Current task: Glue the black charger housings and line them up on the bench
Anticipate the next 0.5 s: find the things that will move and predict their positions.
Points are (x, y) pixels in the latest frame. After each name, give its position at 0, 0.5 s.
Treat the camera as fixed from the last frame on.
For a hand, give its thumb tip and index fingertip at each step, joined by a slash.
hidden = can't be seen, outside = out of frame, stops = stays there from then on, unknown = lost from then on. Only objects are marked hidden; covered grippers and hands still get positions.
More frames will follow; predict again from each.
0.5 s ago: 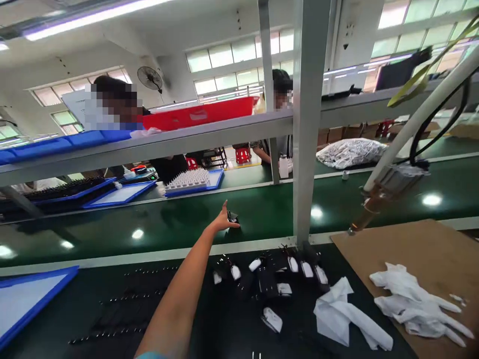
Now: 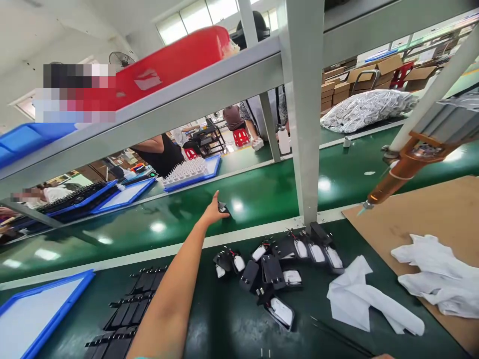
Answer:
black charger housing: (223, 208) (148, 281)
left hand: (228, 214)/(217, 191) (157, 303)/(147, 229)

